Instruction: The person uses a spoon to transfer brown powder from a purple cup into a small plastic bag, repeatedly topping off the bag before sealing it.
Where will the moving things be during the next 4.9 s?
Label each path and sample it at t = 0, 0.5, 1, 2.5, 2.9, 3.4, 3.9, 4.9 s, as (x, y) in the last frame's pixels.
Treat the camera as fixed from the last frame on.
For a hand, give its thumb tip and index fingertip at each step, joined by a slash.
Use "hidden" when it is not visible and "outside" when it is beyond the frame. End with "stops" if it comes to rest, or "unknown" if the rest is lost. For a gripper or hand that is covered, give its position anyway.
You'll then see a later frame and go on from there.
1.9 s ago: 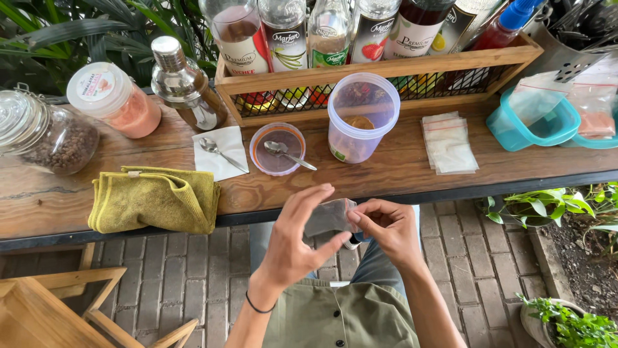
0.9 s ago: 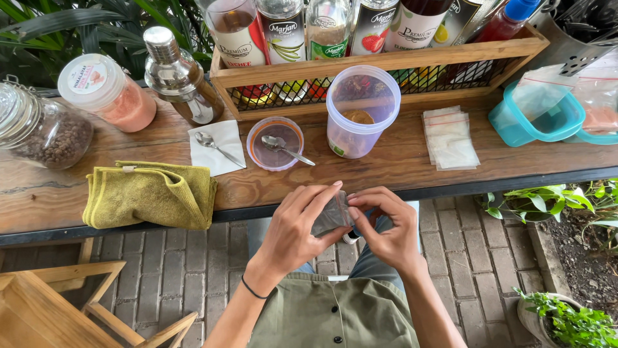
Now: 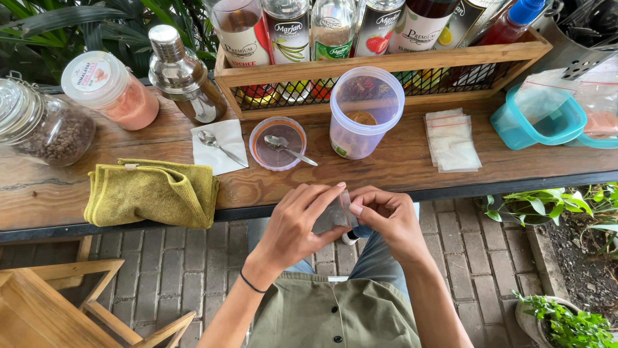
small clear zip bag: (334, 213) (324, 210) (301, 207) (259, 187) (266, 187) stops
metal teaspoon: (289, 150) (289, 150) (289, 150) (291, 156) (380, 106) (364, 100) (359, 113) hidden
left hand: (346, 223)/(345, 185) (338, 221)/(331, 182) (319, 220)/(311, 183) (280, 193)/(259, 162) (284, 195)/(263, 165) stops
right hand: (352, 205)/(352, 214) (344, 218)/(344, 220) (326, 211)/(322, 209) (307, 160)/(307, 156) (424, 109)/(421, 105) (366, 91)/(363, 92) (374, 102)/(369, 113) (362, 117)/(353, 117)

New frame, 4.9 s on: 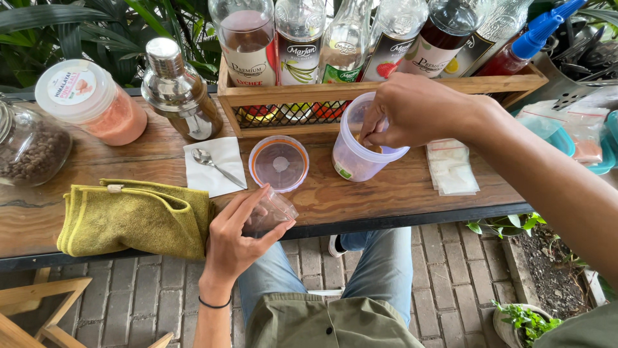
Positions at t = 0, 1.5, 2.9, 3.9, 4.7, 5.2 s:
small clear zip bag: (269, 213) (270, 213) (349, 135) (386, 115) (390, 116) (375, 115)
metal teaspoon: hidden (373, 137) (417, 100) (425, 100) (419, 123) (439, 92)
left hand: (290, 218)/(269, 187) (290, 217)/(269, 188) (374, 158)/(350, 98) (404, 137)/(394, 84) (408, 137)/(404, 83) (397, 143)/(385, 86)
right hand: (369, 141)/(360, 140) (389, 133)/(378, 128) (440, 75)/(442, 78) (435, 87)/(437, 75) (426, 130)/(432, 121) (455, 81)/(454, 72)

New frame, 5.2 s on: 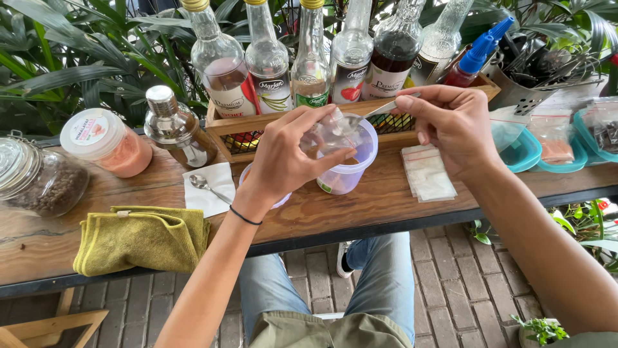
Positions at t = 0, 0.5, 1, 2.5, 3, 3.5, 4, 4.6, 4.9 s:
small clear zip bag: (330, 134) (299, 162) (295, 216) (298, 220) (289, 210) (307, 158) (338, 139) (351, 131) (350, 130)
metal teaspoon: (378, 110) (365, 120) (338, 149) (338, 145) (350, 136) (372, 108) (380, 105) (370, 115) (363, 122)
left hand: (352, 156)/(335, 110) (326, 175)/(304, 128) (319, 225)/(299, 191) (316, 228)/(299, 199) (310, 220)/(291, 188) (330, 172)/(312, 130) (355, 158)/(338, 111) (372, 150)/(355, 105) (373, 149)/(356, 104)
right hand: (397, 100)/(399, 92) (387, 107)/(393, 95) (349, 137)/(341, 130) (338, 130)/(341, 133) (363, 113)/(367, 118) (394, 80)/(394, 85) (399, 80)/(404, 86) (383, 95)/(386, 102) (375, 107)/(377, 110)

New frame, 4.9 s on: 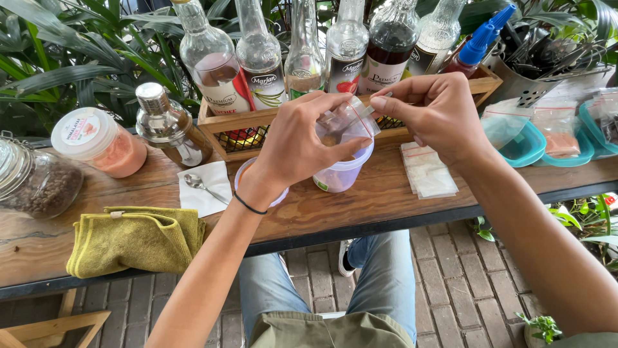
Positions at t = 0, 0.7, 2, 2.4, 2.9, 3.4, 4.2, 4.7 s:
small clear zip bag: (346, 123) (339, 122) (298, 207) (300, 215) (300, 213) (300, 214) (277, 167) (321, 140)
metal teaspoon: (359, 115) (351, 126) (337, 143) (326, 142) (327, 145) (328, 148) (375, 97) (390, 89)
left hand: (370, 142)/(352, 96) (362, 143)/(347, 96) (317, 219)/(305, 181) (320, 225)/(310, 191) (317, 224)/(308, 190) (316, 224)/(307, 189) (305, 179)/(284, 141) (341, 157)/(326, 115)
right hand: (371, 99)/(374, 102) (375, 127)/(373, 117) (349, 130)/(342, 124) (331, 136)/(324, 133) (325, 151)/(314, 152) (333, 144)/(325, 143) (400, 72)/(401, 76) (420, 60)/(421, 70)

